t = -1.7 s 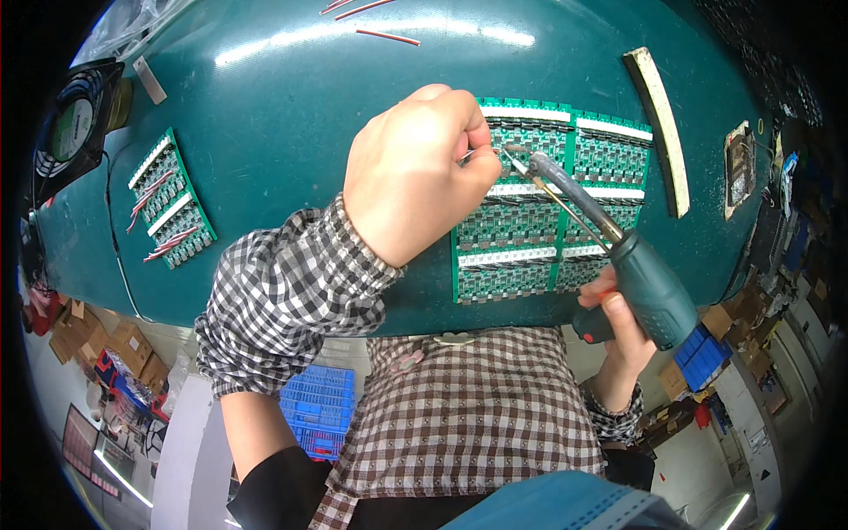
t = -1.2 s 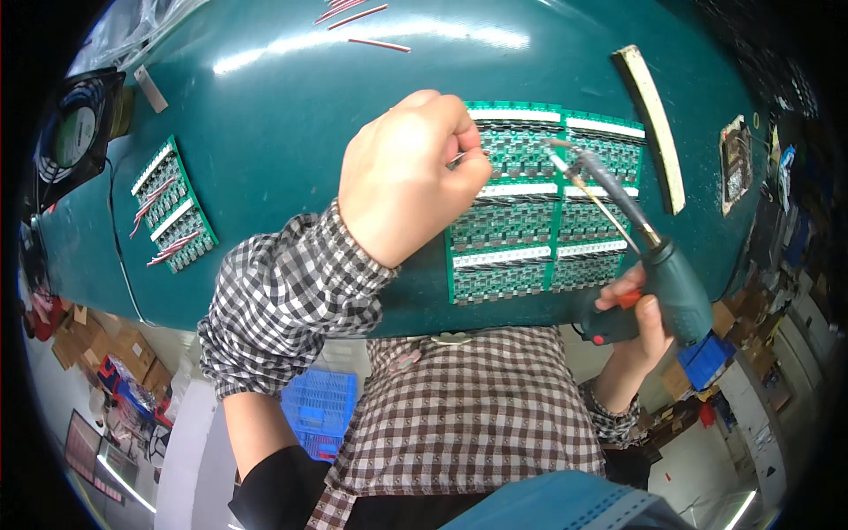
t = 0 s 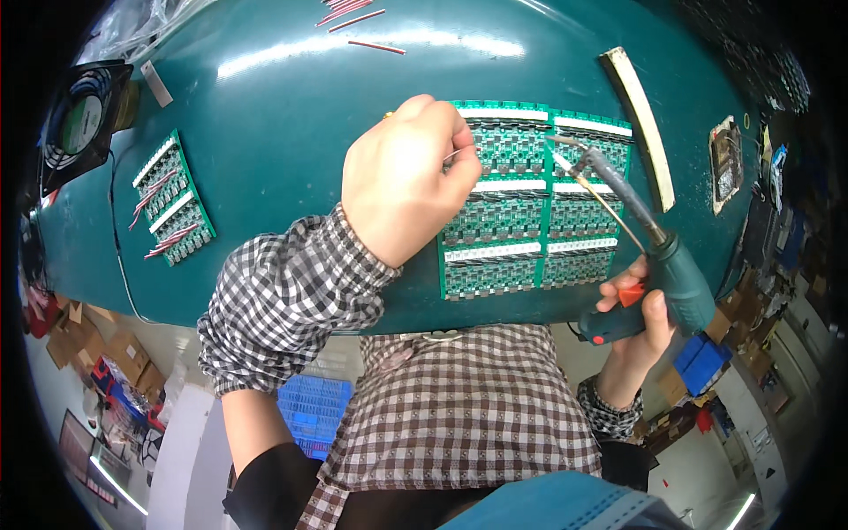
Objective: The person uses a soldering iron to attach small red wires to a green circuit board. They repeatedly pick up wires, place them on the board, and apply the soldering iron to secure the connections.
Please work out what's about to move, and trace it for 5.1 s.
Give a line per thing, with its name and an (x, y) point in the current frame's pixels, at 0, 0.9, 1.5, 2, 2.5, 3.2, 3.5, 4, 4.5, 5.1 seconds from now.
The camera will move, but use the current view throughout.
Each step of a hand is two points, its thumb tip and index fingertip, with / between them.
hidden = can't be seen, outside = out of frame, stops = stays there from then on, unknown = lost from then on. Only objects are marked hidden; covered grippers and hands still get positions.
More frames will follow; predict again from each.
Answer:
green soldering gun: (665, 252) (613, 258) (612, 259) (605, 262) (604, 263) (599, 265) (597, 266) (599, 266) (605, 268) (610, 265)
right hand: (657, 294)/(639, 256) (583, 303)/(598, 262) (574, 303)/(605, 259) (564, 305)/(596, 263) (560, 305)/(587, 270) (553, 305)/(575, 287) (554, 305)/(577, 285) (555, 307)/(577, 285) (560, 308)/(582, 283) (567, 312)/(597, 266)

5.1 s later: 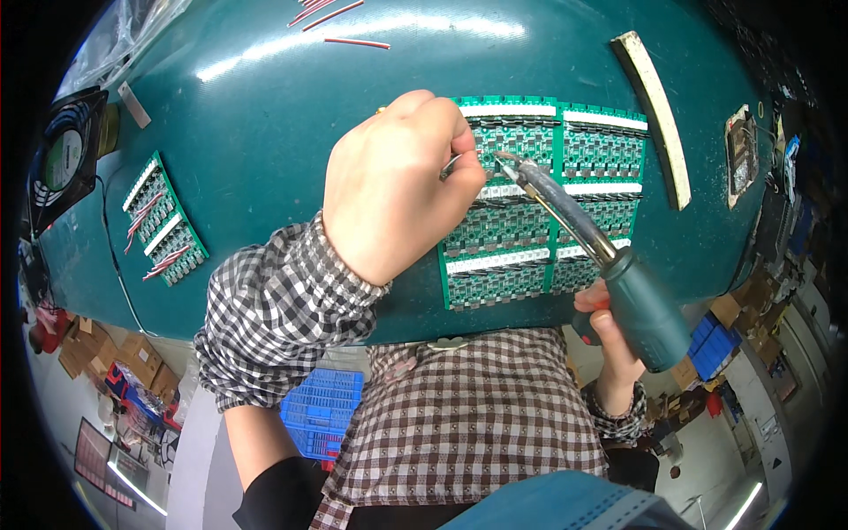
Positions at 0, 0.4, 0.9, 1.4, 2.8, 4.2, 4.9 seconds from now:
green soldering gun: (621, 269) (617, 269) (614, 271) (616, 271) (755, 291) (624, 269) (619, 267)
short red wire: (452, 162) (452, 162) (453, 162) hidden (419, 145) (462, 159) (460, 159)
right hand: (576, 319)/(607, 269) (570, 318)/(598, 278) (567, 316)/(592, 283) (569, 317)/(595, 282) (740, 277)/(738, 269) (595, 315)/(601, 267) (593, 311)/(596, 270)

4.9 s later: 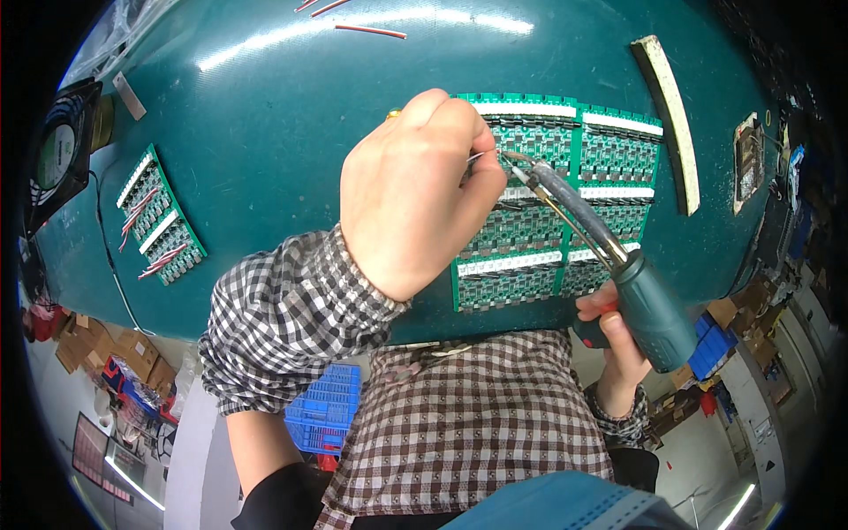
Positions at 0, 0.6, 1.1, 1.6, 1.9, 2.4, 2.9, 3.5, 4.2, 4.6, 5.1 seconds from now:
green soldering gun: (632, 272) (631, 272) (638, 276) (640, 278) (671, 256) (695, 238) stops
left hand: (474, 155)/(470, 148) (474, 154)/(473, 146) (474, 154)/(470, 146) (472, 154)/(472, 144) (472, 154)/(471, 144) (453, 211)/(492, 166) (446, 211)/(500, 165) (446, 210)/(507, 164) (453, 208)/(506, 170) (473, 216)/(500, 171) (456, 208)/(518, 166)
right hand: (606, 315)/(607, 273) (606, 314)/(607, 273) (612, 318)/(611, 281) (610, 321)/(616, 279) (655, 295)/(642, 256) (692, 272)/(660, 243) (692, 279)/(660, 249) (690, 276)/(659, 246) (700, 279)/(668, 249) stops

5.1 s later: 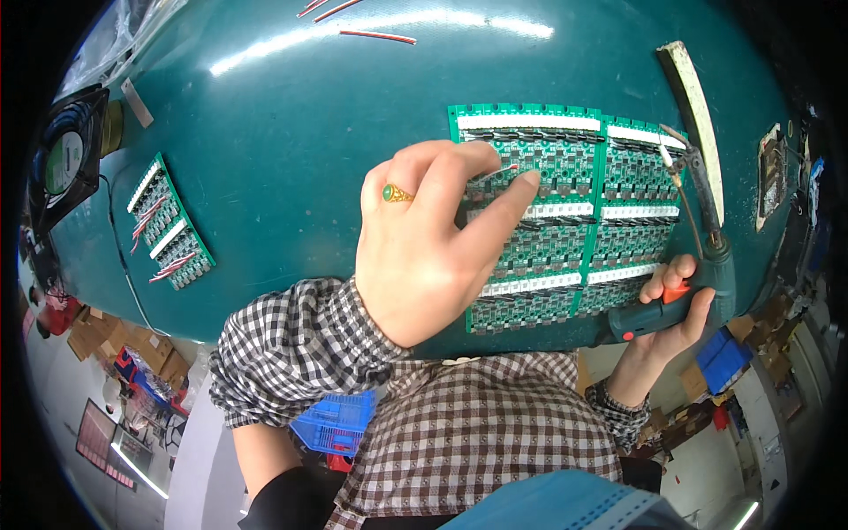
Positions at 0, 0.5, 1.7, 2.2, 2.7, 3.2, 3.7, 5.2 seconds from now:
green soldering gun: (717, 254) (722, 264) (692, 300) (679, 308) (706, 282) (724, 291) (721, 274) (713, 266)
short red wire: (493, 174) (513, 175) (452, 168) (452, 168) (452, 168) hidden hidden hidden
left hand: (465, 223)/(529, 180) (481, 234)/(528, 192) (579, 217)/(586, 197) (580, 218)/(590, 208) (366, 29)/(360, 18) (482, 142)/(473, 124) (475, 177)/(473, 164) (473, 165)/(467, 156)
right hand: (714, 296)/(682, 264) (720, 302)/(687, 271) (668, 351)/(648, 303) (655, 355)/(641, 307) (684, 330)/(672, 287) (704, 336)/(690, 291) (705, 322)/(693, 273) (699, 320)/(686, 259)

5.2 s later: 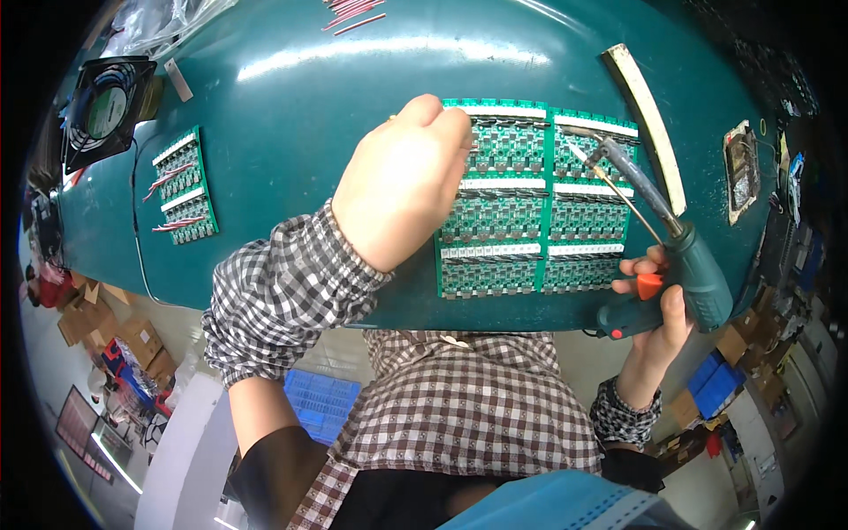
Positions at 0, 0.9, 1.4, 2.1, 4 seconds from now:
green soldering gun: (682, 241) (664, 244) (653, 243) (644, 240) (636, 243)
left hand: (460, 149)/(455, 141) (482, 145)/(480, 138) stops
right hand: (673, 289)/(657, 241) (655, 292)/(643, 248) (639, 290)/(631, 255) (628, 289)/(625, 254) (608, 296)/(617, 255)

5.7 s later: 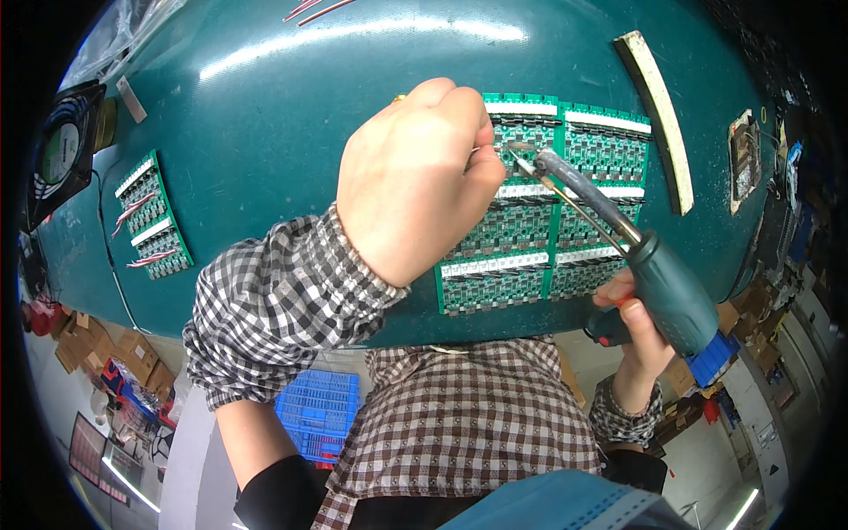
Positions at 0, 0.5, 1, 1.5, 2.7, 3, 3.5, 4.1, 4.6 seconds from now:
green soldering gun: (645, 253) (716, 272) (762, 284) (732, 285) (637, 267) (633, 266) (632, 266) (648, 268) (642, 269)
short red wire: (476, 150) (459, 150) (435, 138) (457, 145) (484, 149) (485, 148) (484, 149) (476, 152) (473, 155)
left hand: (470, 147)/(470, 139) (464, 142)/(460, 138) (450, 142)/(442, 136) (467, 145)/(459, 136) (471, 145)/(472, 141) (473, 148)/(473, 141) stops
right hand: (615, 308)/(625, 260) (706, 316)/(695, 273) (743, 290)/(745, 282) (727, 319)/(702, 291) (593, 318)/(632, 263) (590, 316)/(620, 271) (588, 316)/(614, 276) (603, 323)/(630, 269) (603, 321)/(627, 266)

